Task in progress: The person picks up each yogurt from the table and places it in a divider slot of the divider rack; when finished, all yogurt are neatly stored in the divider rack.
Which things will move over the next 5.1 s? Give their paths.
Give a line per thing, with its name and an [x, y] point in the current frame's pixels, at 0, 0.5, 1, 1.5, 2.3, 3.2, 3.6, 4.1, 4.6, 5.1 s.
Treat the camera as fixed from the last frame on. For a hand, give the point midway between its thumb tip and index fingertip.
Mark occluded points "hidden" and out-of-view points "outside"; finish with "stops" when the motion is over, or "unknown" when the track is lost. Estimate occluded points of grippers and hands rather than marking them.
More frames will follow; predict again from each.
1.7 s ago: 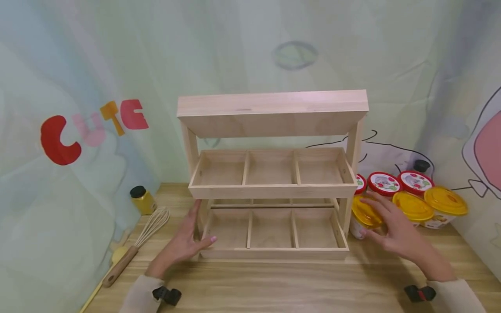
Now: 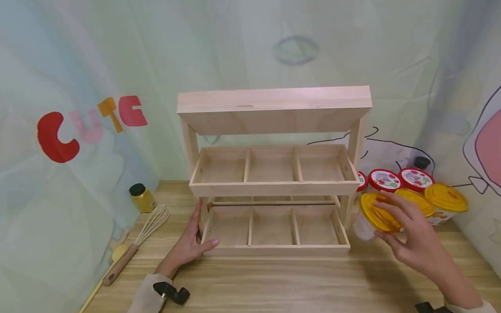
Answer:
yellow-lidded white yogurt cup: [374, 217] [358, 220] [339, 222] [321, 224] [290, 224] [270, 221] [260, 221] [251, 220] [248, 219] [240, 221]
right hand: [362, 218] [346, 223] [327, 227] [310, 229] [278, 228] [258, 226] [249, 225] [240, 223] [235, 222] [227, 229]

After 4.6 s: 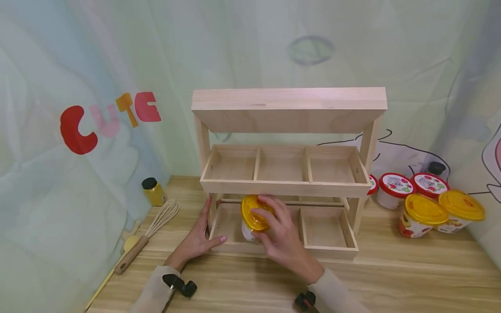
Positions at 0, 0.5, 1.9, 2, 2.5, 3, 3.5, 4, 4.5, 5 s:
yellow-lidded white yogurt cup: [256, 217] [248, 219] [235, 219] stops
right hand: [244, 220] [236, 226] [224, 226] [225, 226] [242, 225] [275, 230] [309, 228] [339, 225] [365, 218] [386, 210]

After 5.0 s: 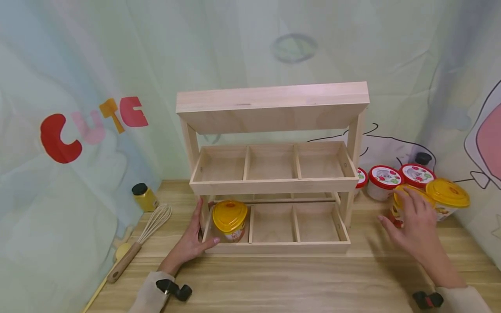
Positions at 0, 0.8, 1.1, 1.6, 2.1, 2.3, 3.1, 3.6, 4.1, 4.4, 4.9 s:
yellow-lidded yogurt cup with peach label: [410, 207] [410, 206] [410, 206] [409, 207] [406, 208] [406, 209] [403, 210] [394, 210] [389, 215] [385, 218] [370, 223]
right hand: [375, 203] [386, 198] [385, 200] [386, 202] [384, 201] [383, 202] [381, 205] [376, 204] [372, 212] [369, 215] [354, 220]

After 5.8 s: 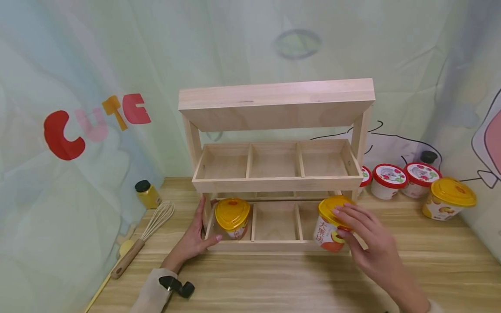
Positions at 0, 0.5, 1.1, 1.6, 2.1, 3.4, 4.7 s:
yellow-lidded yogurt cup with peach label: [335, 223] [316, 220] [302, 217] [291, 216] [280, 214] stops
right hand: [325, 221] [305, 220] [292, 217] [280, 214] [269, 216] [268, 221] [329, 217]

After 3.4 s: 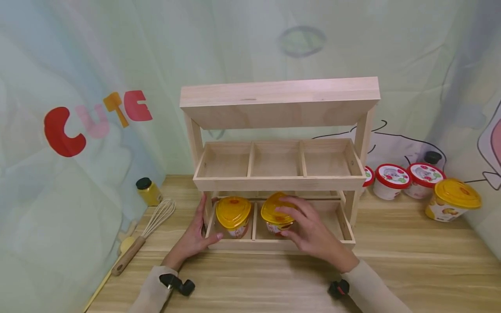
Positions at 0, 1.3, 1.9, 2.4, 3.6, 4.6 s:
right hand: [269, 220] [331, 217] [366, 205] [391, 199] [433, 188] [432, 193]

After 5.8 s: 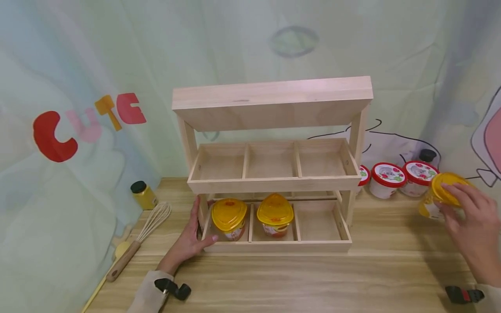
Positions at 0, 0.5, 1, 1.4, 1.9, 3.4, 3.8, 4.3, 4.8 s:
yellow-lidded yogurt cup with yellow label: [445, 196] [433, 193] [415, 198] [402, 204] [384, 207] [342, 218] [332, 214] [323, 214] [320, 214]
right hand: [430, 192] [419, 193] [404, 200] [392, 206] [375, 210] [331, 222] [319, 216] [305, 214] [304, 219]

